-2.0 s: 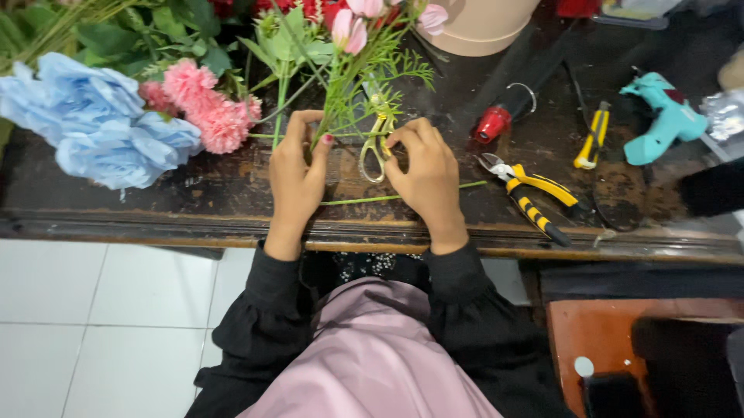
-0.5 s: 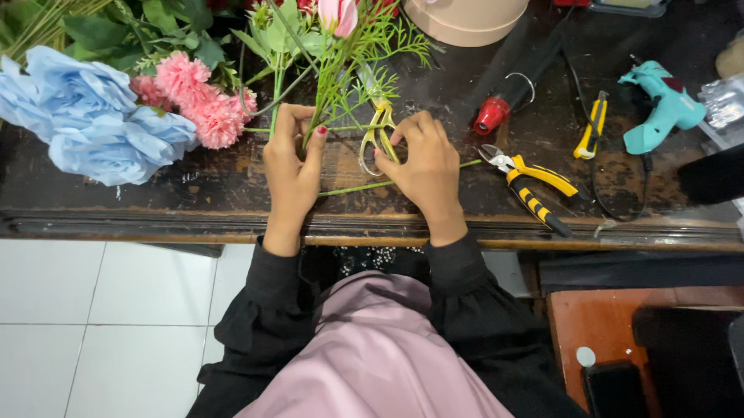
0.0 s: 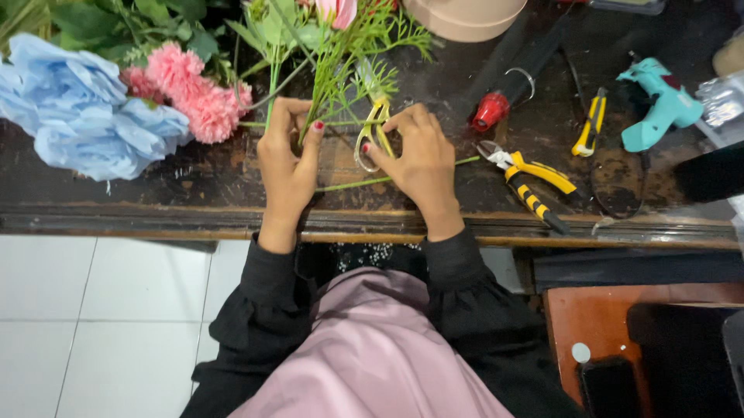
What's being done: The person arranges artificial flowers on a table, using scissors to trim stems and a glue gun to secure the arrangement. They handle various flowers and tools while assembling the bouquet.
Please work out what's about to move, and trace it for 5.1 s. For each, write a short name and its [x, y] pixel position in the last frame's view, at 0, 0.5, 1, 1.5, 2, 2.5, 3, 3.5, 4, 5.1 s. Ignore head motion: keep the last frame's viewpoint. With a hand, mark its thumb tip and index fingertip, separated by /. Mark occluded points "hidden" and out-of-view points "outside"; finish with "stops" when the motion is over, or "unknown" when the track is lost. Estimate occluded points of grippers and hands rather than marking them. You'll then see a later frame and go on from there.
pale pink flower spray with long green stem: [332, 70] [327, 71] [341, 69] [355, 69] [348, 69] [356, 63] [364, 61] [366, 59] [382, 68] [400, 76]
gold scissors: [377, 114] [405, 104] [418, 115] stops
black heat gun with red nozzle: [521, 73] [521, 73] [521, 73] [522, 53] [562, 57] [606, 78] [532, 73] [603, 81] [594, 91] [590, 75]
left hand: [312, 125]/[312, 118] [309, 126]/[306, 115] [321, 123]/[324, 114] [336, 124]/[341, 91] [357, 110]/[322, 55] [338, 80]/[333, 55] [341, 57]/[353, 30] [350, 59]/[353, 37] [369, 77]/[371, 64] [390, 100]/[388, 89]
right hand: [370, 157]/[389, 143] [412, 148]/[422, 140] [512, 62]/[551, 45] [531, 52]/[535, 62] [531, 81]/[514, 40] [562, 52]/[540, 47] [565, 49]/[562, 15] [641, 49]/[557, 49] [633, 53]/[557, 51] [613, 45]/[588, 32]

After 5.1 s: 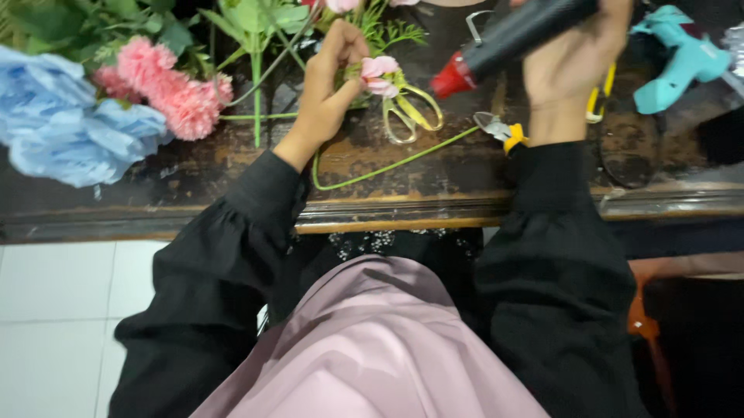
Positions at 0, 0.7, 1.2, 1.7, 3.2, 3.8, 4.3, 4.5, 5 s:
pale pink flower spray with long green stem: [370, 52] [364, 49] [358, 53] [359, 55] [352, 61] [365, 44] [362, 51] [360, 54] [364, 43]
black heat gun with red nozzle: [529, 29] [499, 23] [477, 26] [474, 23] [451, 33] [488, 5] [477, 1] outside outside
left hand: [362, 80]/[359, 68] [363, 68]/[357, 42] [345, 81]/[345, 66] [350, 84]/[354, 66] [360, 62]/[334, 18] [356, 75]/[337, 35] [361, 80]/[346, 45] [358, 88]/[347, 43] [360, 85]/[348, 39]
right hand: outside outside [572, 7]/outside [560, 11]/outside [532, 1]/outside outside outside outside outside

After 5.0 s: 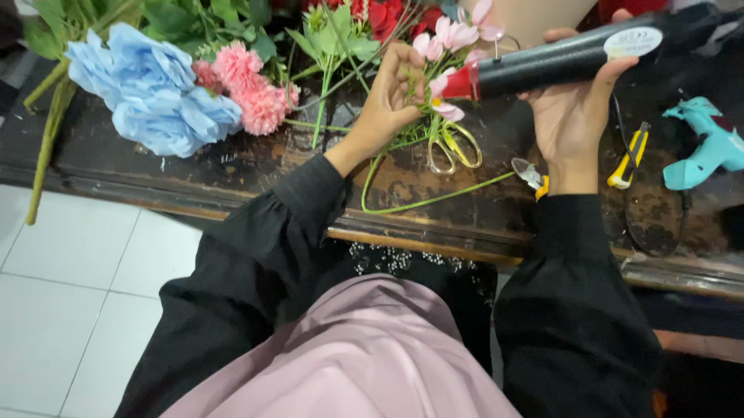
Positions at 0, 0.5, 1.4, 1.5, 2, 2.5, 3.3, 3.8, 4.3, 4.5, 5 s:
pale pink flower spray with long green stem: [435, 84] [430, 85] [427, 92] [428, 90] [431, 82] [434, 75] [428, 93] [422, 77] stops
black heat gun with red nozzle: [570, 58] [557, 64] [568, 72] [567, 72] [559, 75] [563, 70] [576, 86] [578, 82] [569, 82] [575, 82] [579, 86]
left hand: [422, 117]/[423, 77] [426, 117]/[419, 76] [421, 112]/[416, 72] [421, 113]/[417, 71] [419, 114]/[417, 72] [418, 112]/[416, 73] [426, 96]/[409, 37] [411, 95]/[412, 64] [412, 106]/[414, 59] stops
right hand: [636, 73]/[621, 20] [628, 73]/[600, 20] [636, 75]/[610, 25] [637, 75]/[609, 27] [629, 75]/[597, 30] [629, 75]/[595, 33] [644, 71]/[620, 31] [630, 67]/[616, 39] [621, 66]/[602, 46] [630, 65]/[603, 48] [628, 67]/[600, 58]

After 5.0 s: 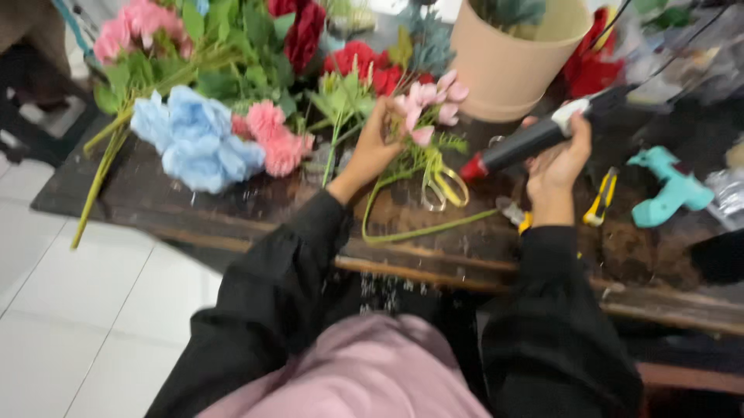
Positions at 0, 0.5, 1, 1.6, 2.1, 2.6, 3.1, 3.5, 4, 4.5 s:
black heat gun with red nozzle: [544, 134] [533, 129] [534, 112] [518, 116] [521, 116] [523, 116] [524, 118] [525, 121] [529, 116] [531, 115]
left hand: [406, 153]/[407, 118] [408, 145]/[395, 120] [412, 145]/[401, 128] [418, 147]/[409, 120] [423, 144]/[410, 119] [417, 147]/[408, 122] [418, 148]/[409, 121] [417, 149]/[405, 123] [417, 144]/[404, 118] [414, 144]/[401, 120]
right hand: [579, 118]/[559, 111] [559, 121]/[548, 116] [574, 114]/[562, 90] [564, 115]/[548, 86] [563, 116]/[546, 91] [565, 118]/[555, 91] [567, 117]/[557, 91] [566, 118]/[554, 97] [574, 117]/[557, 95] [573, 116]/[559, 91]

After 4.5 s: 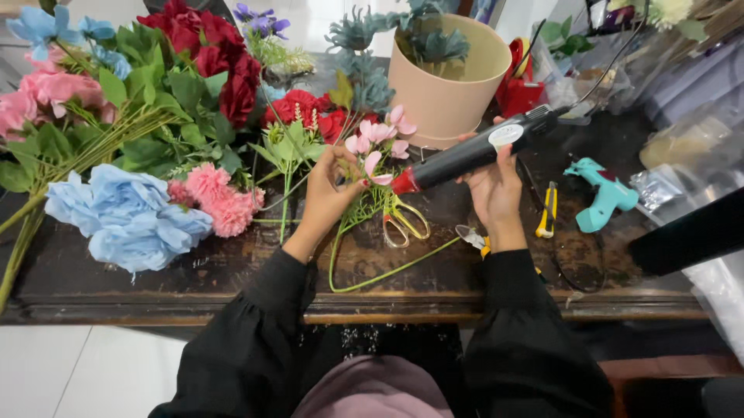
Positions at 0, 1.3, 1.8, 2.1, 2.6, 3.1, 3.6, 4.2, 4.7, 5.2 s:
pale pink flower spray with long green stem: [365, 165] [372, 171] [377, 172] [378, 173] [376, 172] [383, 172] [381, 171] [375, 172] [379, 171] [377, 180]
black heat gun with red nozzle: [474, 151] [470, 158] [466, 160] [471, 159] [482, 156] [495, 157] [484, 153] [475, 156] [476, 150] [472, 161]
left hand: [367, 185]/[351, 163] [378, 195]/[365, 174] [375, 195]/[365, 176] [379, 194]/[367, 175] [377, 196]/[365, 175] [383, 193]/[369, 174] [382, 193]/[366, 173] [375, 192]/[365, 174] [385, 198]/[370, 175] [386, 200]/[371, 173]
right hand: [512, 151]/[496, 127] [508, 160]/[491, 131] [504, 161]/[486, 133] [507, 158]/[491, 131] [519, 155]/[507, 129] [533, 157]/[518, 129] [525, 155]/[512, 127] [517, 157]/[490, 137] [513, 156]/[502, 127] [521, 159]/[480, 137]

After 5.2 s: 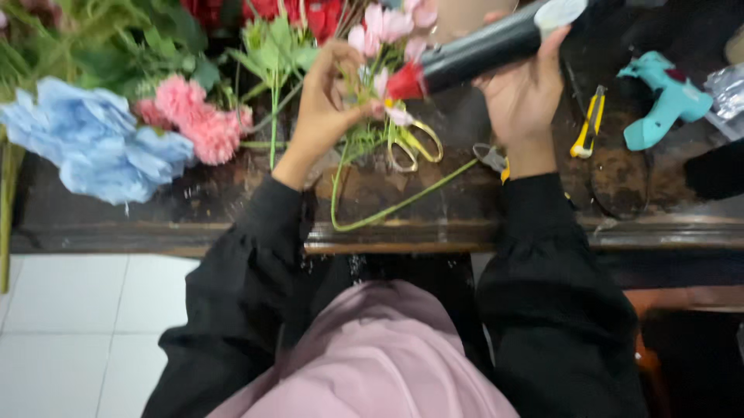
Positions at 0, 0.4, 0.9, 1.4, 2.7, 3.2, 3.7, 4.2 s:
pale pink flower spray with long green stem: [372, 75] [384, 73] [385, 67] [377, 65] [370, 67] [377, 72] [372, 71] [368, 70]
black heat gun with red nozzle: [500, 44] [493, 48] [503, 45] [512, 40] [494, 48] [495, 47] [506, 45] [512, 35]
right hand: [569, 36]/[513, 8] [564, 36]/[499, 21] [572, 36]/[510, 20] [575, 33]/outside [556, 37]/outside [560, 35]/outside [578, 32]/outside [575, 33]/outside

